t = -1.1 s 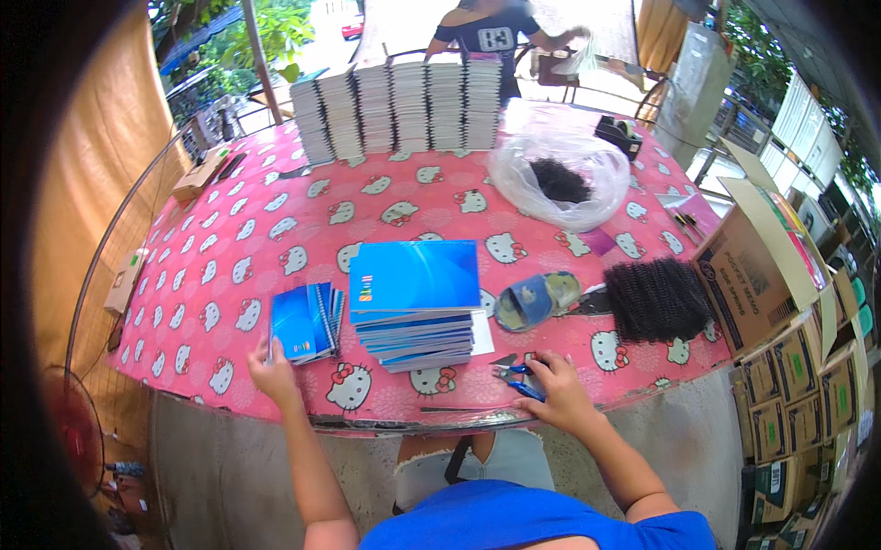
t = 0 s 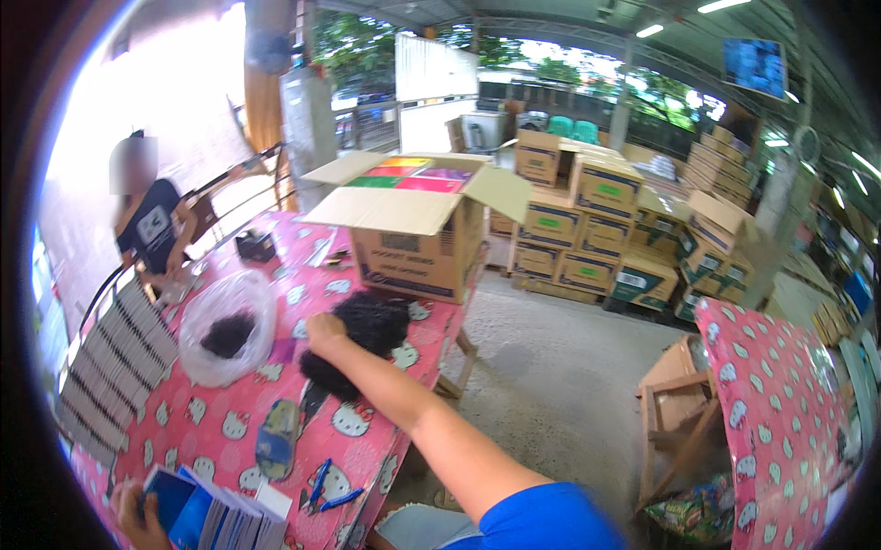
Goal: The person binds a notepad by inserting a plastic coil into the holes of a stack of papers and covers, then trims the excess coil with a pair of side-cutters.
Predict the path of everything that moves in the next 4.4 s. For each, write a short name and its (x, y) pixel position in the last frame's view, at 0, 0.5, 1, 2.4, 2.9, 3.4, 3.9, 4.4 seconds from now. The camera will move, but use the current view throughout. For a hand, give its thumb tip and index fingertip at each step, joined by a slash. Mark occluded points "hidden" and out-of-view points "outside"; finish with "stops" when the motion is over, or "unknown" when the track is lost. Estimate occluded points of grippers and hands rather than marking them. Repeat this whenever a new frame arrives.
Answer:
blue notepad: (171, 500) (172, 496) (173, 491) (189, 489) (191, 492) (203, 481) (196, 487) (189, 469)
black plastic coil: hidden hidden hidden (165, 467) (181, 444) (192, 448) (170, 452) (157, 459)
blue and grey slide sandal: (278, 439) (278, 439) (278, 439) (278, 439) (281, 441) (177, 419) (141, 379) (151, 411)
right hand: (314, 328)/(313, 327) (182, 461)/(152, 414) (149, 428)/(154, 427) (168, 469)/(158, 452) (293, 432)/(265, 412) (206, 416)/(170, 408) (171, 420)/(140, 406) (175, 417)/(148, 414)

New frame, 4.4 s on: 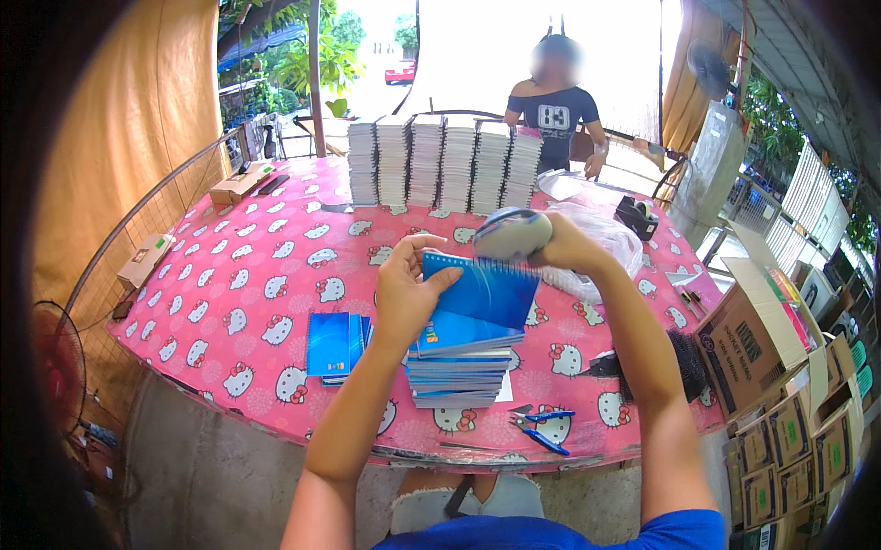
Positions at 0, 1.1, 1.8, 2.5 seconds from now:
blue notepad: (482, 296) (484, 303) (474, 316) (384, 308)
black plastic coil: (489, 267) (497, 264) (499, 324) (376, 288)
blue and grey slide sandal: (512, 235) (572, 326) (569, 342) (569, 342)
blue-handled side-cutters: (538, 426) (538, 426) (514, 391) (529, 411)
left hand: (456, 274)/(442, 241) (460, 259)/(448, 251) (491, 360)/(482, 352) (338, 312)/(327, 300)
right hand: (533, 264)/(509, 233) (578, 352)/(592, 330) (515, 407)/(532, 365) (525, 423)/(542, 396)

